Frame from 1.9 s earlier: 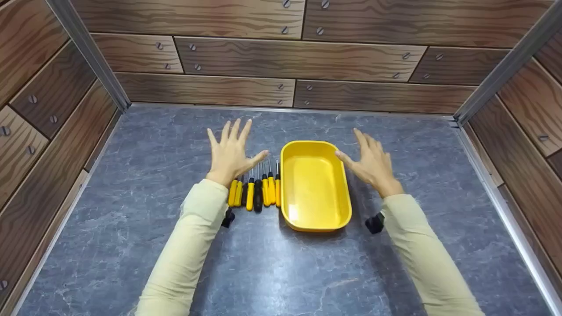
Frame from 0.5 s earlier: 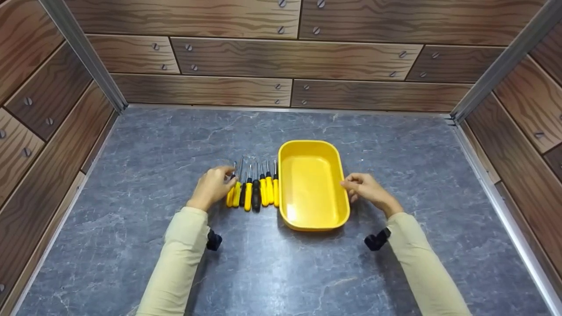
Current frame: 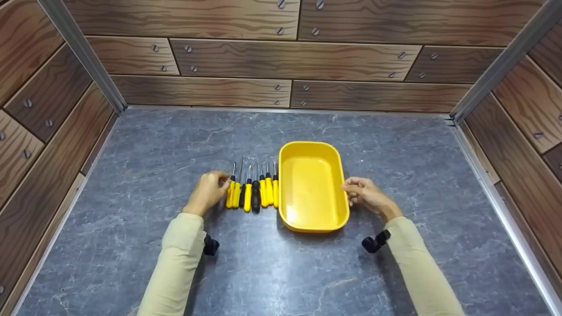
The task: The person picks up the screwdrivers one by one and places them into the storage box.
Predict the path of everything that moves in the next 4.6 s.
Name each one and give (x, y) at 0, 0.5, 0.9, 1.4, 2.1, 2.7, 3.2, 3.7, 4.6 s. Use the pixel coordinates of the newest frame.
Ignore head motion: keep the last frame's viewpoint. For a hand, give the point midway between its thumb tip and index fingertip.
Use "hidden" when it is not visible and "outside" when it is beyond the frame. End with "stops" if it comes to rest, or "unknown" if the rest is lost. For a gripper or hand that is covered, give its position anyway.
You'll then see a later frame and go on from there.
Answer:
yellow plastic storage box: (313, 187) (313, 189) (313, 195) stops
left hand: (240, 183) (235, 187) (236, 186) (234, 187) (233, 188) (236, 189) (240, 191) (239, 194) (237, 196)
right hand: (348, 192) (350, 194) (351, 201) stops

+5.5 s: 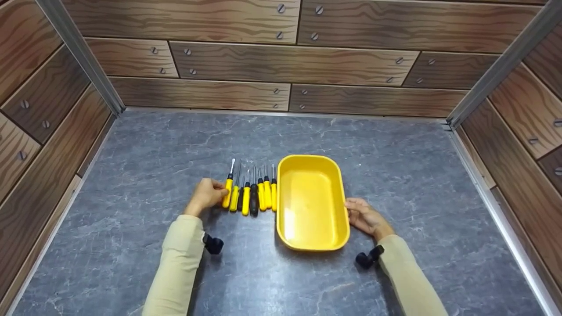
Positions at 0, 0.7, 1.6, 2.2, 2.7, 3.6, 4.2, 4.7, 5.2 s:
yellow screwdriver with black collar: (229, 184) (233, 182) (242, 184) (248, 183) (252, 183) (262, 184) (269, 185) (275, 185) (279, 186)
left hand: (236, 193) (241, 193) (250, 195) (255, 195) (259, 194) (270, 194) (277, 196) (282, 196) (286, 197)

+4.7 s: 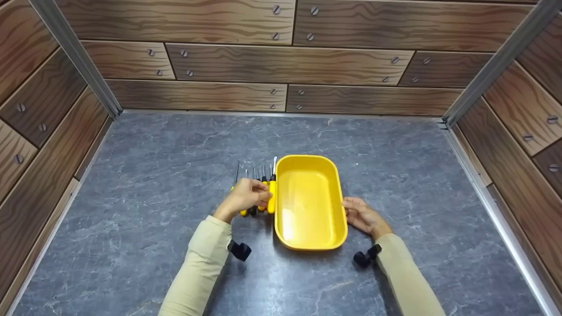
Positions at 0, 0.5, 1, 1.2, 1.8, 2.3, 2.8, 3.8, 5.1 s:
yellow screwdriver with black collar: (272, 185) (276, 186) (283, 186) (285, 186) (292, 187) (298, 184) (303, 181) (309, 182) (320, 191)
left hand: (280, 196) (284, 197) (290, 199) (292, 198) (299, 198) (305, 195) (309, 191) (315, 194) (325, 202)

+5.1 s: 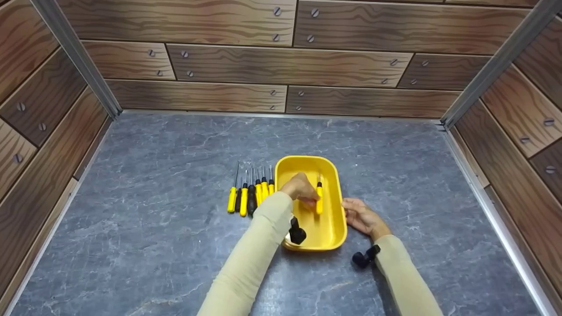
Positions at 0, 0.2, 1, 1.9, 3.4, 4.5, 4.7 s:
yellow screwdriver with black collar: (320, 192) (321, 193) (326, 199) stops
left hand: (324, 202) (326, 203) (330, 206) (329, 206) (326, 194) (316, 192) (314, 191)

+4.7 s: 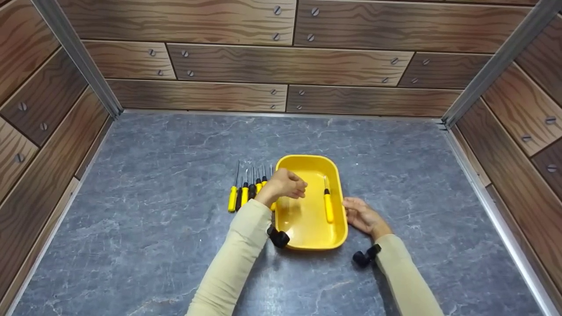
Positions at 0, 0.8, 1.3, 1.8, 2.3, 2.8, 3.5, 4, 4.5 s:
left hand: (314, 190) (295, 182) (283, 182) (276, 183) (266, 185) (256, 189) (245, 194) (241, 198) (240, 202)

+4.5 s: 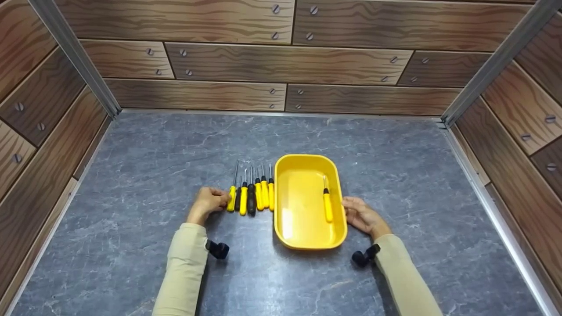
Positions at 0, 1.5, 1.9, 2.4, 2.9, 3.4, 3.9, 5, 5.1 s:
left hand: (239, 201) (242, 201) (242, 202) (241, 201) (242, 200) (244, 198) (246, 196) stops

